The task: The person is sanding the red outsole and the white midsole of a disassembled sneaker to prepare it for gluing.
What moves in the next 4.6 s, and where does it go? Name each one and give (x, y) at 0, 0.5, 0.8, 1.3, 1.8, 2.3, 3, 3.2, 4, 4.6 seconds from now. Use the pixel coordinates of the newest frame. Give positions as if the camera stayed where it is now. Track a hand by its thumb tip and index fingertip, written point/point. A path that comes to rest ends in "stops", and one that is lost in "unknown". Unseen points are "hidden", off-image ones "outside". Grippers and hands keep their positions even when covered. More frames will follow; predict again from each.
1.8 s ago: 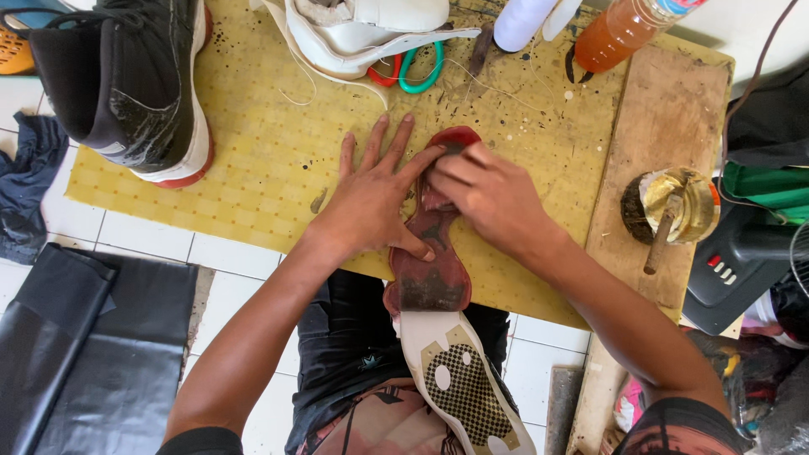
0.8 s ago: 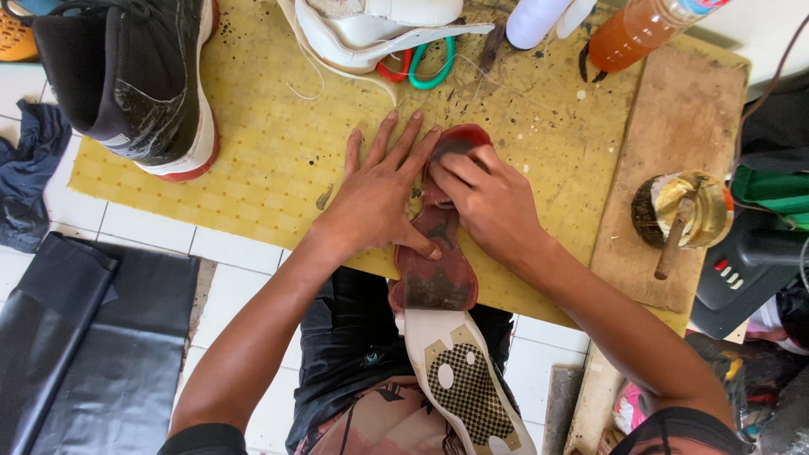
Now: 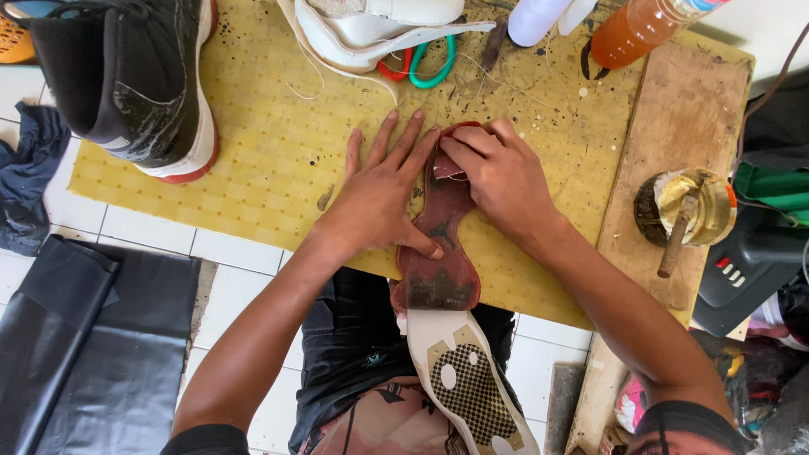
black sneaker with white midsole and peeled red outsole: (440, 327) (437, 327) (439, 326) (440, 327) (440, 327) (439, 328) (432, 325) (434, 327) (446, 376) (441, 384)
folded piece of sandpaper: (449, 167) (440, 190) (441, 211) (444, 221) (434, 198) (444, 193) (462, 246) (457, 284) (445, 315) (427, 346)
left hand: (439, 270)/(436, 135) (441, 269)/(437, 136) (440, 269)/(437, 135) (439, 267)/(436, 136) (437, 265)/(436, 136) (438, 268)/(436, 139) (434, 234)/(442, 181) (389, 255)/(457, 222) (399, 295)/(450, 286) (381, 284)/(452, 283)
right hand: (451, 171)/(445, 150) (449, 188)/(434, 181) (459, 200)/(442, 189) (455, 230)/(446, 221) (451, 209)/(433, 193) (462, 198)/(446, 185) (445, 242)/(432, 234) (444, 275)/(432, 267) (440, 320)/(433, 301) (445, 334)/(420, 323)

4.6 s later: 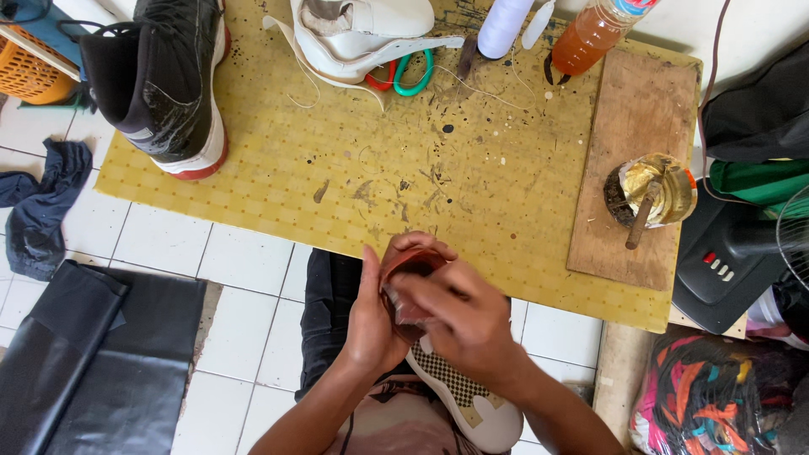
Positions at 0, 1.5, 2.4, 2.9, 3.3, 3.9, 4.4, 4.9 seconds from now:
black sneaker with white midsole and peeled red outsole: (422, 344) (410, 325) (391, 300) (392, 293) stops
folded piece of sandpaper: (407, 305) (427, 230) (448, 210) (446, 204) (450, 203) (455, 210) (450, 192) (459, 208)
left hand: (366, 254)/(430, 253) (409, 262)/(412, 225) (425, 221)/(418, 201) (426, 232)/(419, 201) (425, 227)/(427, 200) (423, 219)/(425, 205) stops
right hand: (424, 295)/(400, 283) (423, 233)/(427, 236) (442, 222)/(449, 218) (447, 219)/(458, 217) (446, 218)/(456, 213) (441, 222)/(463, 224) (434, 201)/(454, 206) (438, 214)/(462, 219)

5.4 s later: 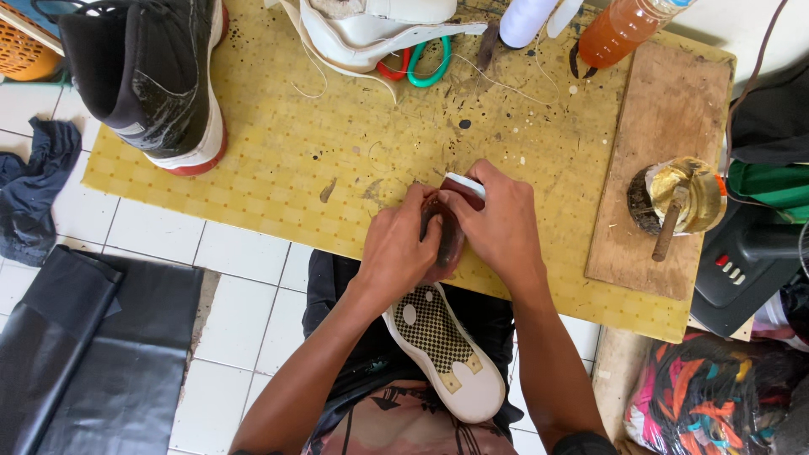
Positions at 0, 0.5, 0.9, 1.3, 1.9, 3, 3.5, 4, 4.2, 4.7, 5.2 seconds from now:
folded piece of sandpaper: (463, 191) (474, 212) (471, 224) (471, 248) (470, 227) (466, 278) (479, 242) (441, 252) (440, 249) (434, 237) (414, 274)
left hand: (435, 222)/(435, 204) (433, 224)/(428, 187) (434, 228)/(428, 186) (434, 225)/(427, 183) (434, 225)/(427, 184) (430, 222)/(424, 187) (437, 196)/(436, 177) (441, 196)/(425, 178) stops
right hand: (443, 199)/(466, 199) (452, 218)/(475, 218) (454, 229)/(474, 233) (459, 248)/(476, 257) (453, 230)/(472, 237) (445, 285)/(464, 285) (477, 251)/(469, 241) (449, 248)/(436, 251) (448, 249)/(439, 249) (461, 243)/(442, 232) (438, 281)/(415, 270)

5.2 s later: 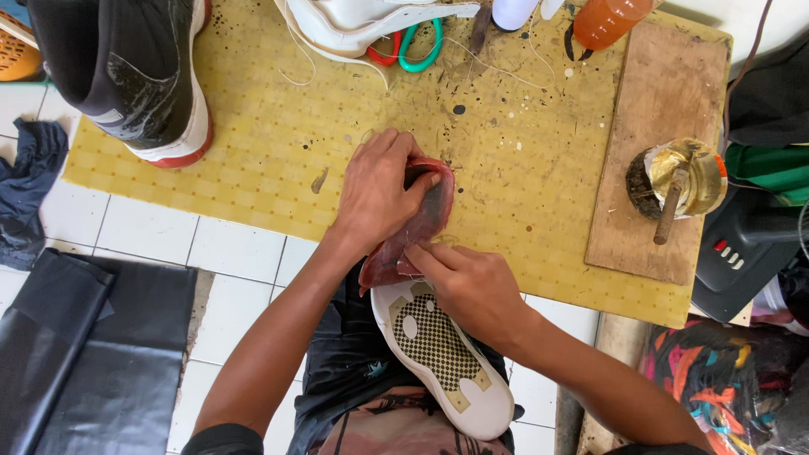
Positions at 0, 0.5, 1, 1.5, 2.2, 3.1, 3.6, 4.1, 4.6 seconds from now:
folded piece of sandpaper: (410, 264) (437, 208) (423, 239) (426, 237) (426, 217) (401, 252) (422, 224) (426, 221) (421, 208)
right hand: (434, 271)/(410, 260) (469, 220)/(447, 211) (456, 243)/(437, 240) (460, 245)/(435, 241) (444, 230)/(432, 218) (417, 257)/(402, 245) (431, 233)/(424, 229) (422, 255)/(416, 230) (424, 235)/(419, 212)

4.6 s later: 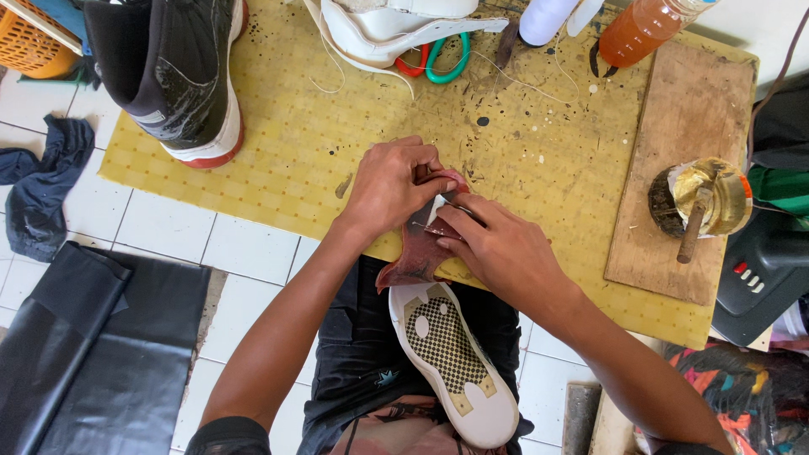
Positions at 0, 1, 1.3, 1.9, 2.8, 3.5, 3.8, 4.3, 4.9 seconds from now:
black sneaker with white midsole and peeled red outsole: (418, 298) (421, 297) (419, 297) (419, 298) (491, 450) (476, 291) (481, 311) (481, 338) (463, 255)
folded piece of sandpaper: (442, 217) (430, 213) (434, 207) (438, 209) hidden (510, 251) (598, 289) (535, 414) (463, 307)
left hand: (450, 191)/(436, 183) (453, 179)/(450, 185) (449, 181)/(452, 181) (450, 182)/(451, 181) (545, 301)/(515, 311) (460, 169)/(501, 174) (357, 187)/(393, 200) (233, 275)/(274, 265) (298, 331)/(322, 312)
right hand: (443, 244)/(440, 221) (449, 238)/(435, 229) (451, 234)/(446, 226) (456, 238)/(447, 229) (466, 407)/(440, 398) (533, 265)/(510, 232) (607, 312)/(599, 270) (537, 440)/(531, 387) (454, 338)/(460, 293)

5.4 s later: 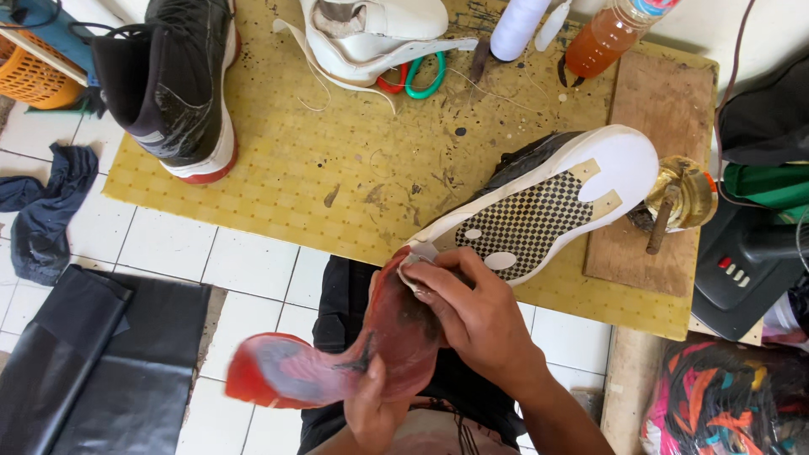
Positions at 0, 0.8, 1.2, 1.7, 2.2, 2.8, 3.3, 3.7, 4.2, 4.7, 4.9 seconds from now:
black sneaker with white midsole and peeled red outsole: (439, 243) (445, 261) (438, 248) (445, 245) (448, 256) (428, 253) (439, 233) (448, 261) (459, 231) (425, 272) (419, 269)
folded piece of sandpaper: (417, 267) (397, 364) (406, 292) (402, 294) (396, 300) (406, 304) (425, 259) (495, 238) (455, 253) (506, 214) (434, 276)
left hand: (387, 374)/(366, 356) (459, 317)/(460, 317) (474, 269)/(443, 266) (445, 279)/(417, 263) (441, 352)/(433, 333) (405, 401)/(392, 297) (390, 393)/(377, 300) (392, 401)/(392, 374) (444, 306)/(440, 253) (434, 305)/(395, 277) (431, 296)/(392, 282)
right hand: (417, 302)/(405, 277) (394, 354)/(422, 366) (401, 326)/(405, 317) (415, 303)/(406, 278) (404, 318)/(394, 295) (419, 327)/(404, 302) (432, 286)/(422, 264) (496, 253)/(494, 235) (455, 271)/(451, 249) (491, 247)/(493, 236) (450, 283)/(448, 275)

